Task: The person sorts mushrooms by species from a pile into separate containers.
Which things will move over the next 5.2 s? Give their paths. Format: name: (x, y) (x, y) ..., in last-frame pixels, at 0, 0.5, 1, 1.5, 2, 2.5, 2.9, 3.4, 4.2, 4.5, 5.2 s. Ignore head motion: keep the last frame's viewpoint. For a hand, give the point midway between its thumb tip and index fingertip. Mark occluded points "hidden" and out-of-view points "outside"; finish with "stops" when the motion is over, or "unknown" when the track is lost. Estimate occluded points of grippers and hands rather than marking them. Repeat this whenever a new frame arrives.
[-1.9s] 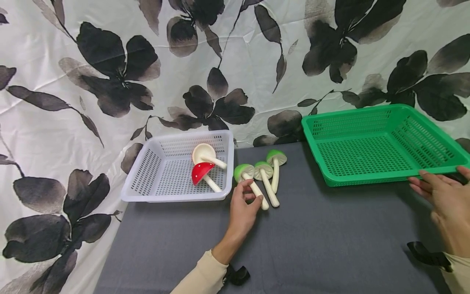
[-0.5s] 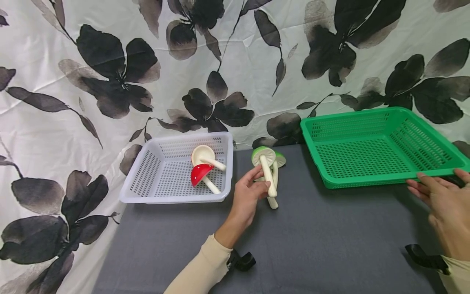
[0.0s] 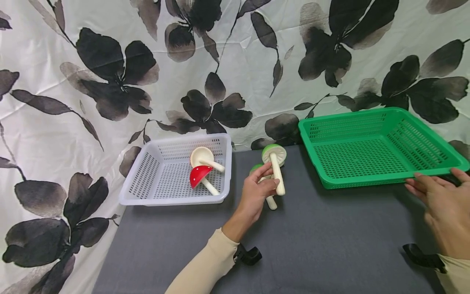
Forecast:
green-capped toy mushroom: (276, 164) (292, 159) (311, 142) (321, 134) (325, 140) (385, 169) stops
left hand: (281, 172) (296, 164) (314, 149) (325, 141) (331, 143) (313, 149) (286, 159) (274, 170) (265, 181) (266, 184) (269, 183)

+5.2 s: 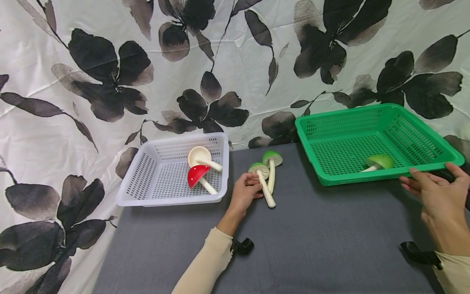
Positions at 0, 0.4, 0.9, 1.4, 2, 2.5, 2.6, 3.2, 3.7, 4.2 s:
green-capped toy mushroom: (262, 180) (263, 183) (263, 182) (259, 178) (261, 170) (267, 164) (268, 162) (277, 156) (288, 148) (295, 144)
left hand: (267, 181) (270, 181) (270, 181) (267, 177) (268, 169) (274, 163) (276, 161) (283, 155) (294, 147) (301, 142)

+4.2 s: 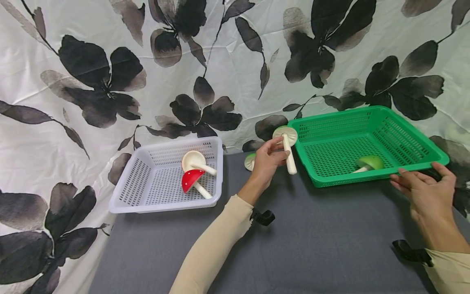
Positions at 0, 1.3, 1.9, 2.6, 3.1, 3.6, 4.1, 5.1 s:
green-capped toy mushroom: (287, 146) (308, 137) (318, 148) (366, 154) stops
green-capped toy mushroom: (251, 164) (251, 164) (251, 164) (251, 164) (251, 164) (251, 164) (251, 164) (259, 175)
left hand: (293, 144) (316, 135) (316, 139) (276, 150) (268, 158) (258, 164) (253, 167) (260, 172)

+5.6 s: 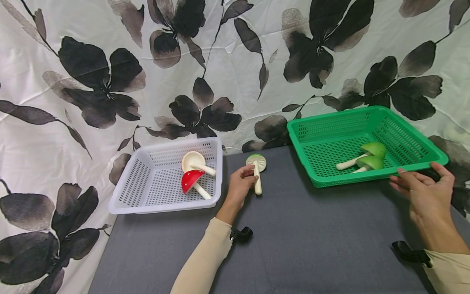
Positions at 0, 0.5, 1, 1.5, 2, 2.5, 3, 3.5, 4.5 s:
green-capped toy mushroom: (257, 171) (261, 166) (264, 161) (271, 152) (281, 145) (289, 139) (299, 137) (307, 136) (313, 133)
left hand: (263, 172) (267, 167) (271, 161) (277, 153) (286, 147) (295, 142) (304, 141) (312, 139) (320, 138)

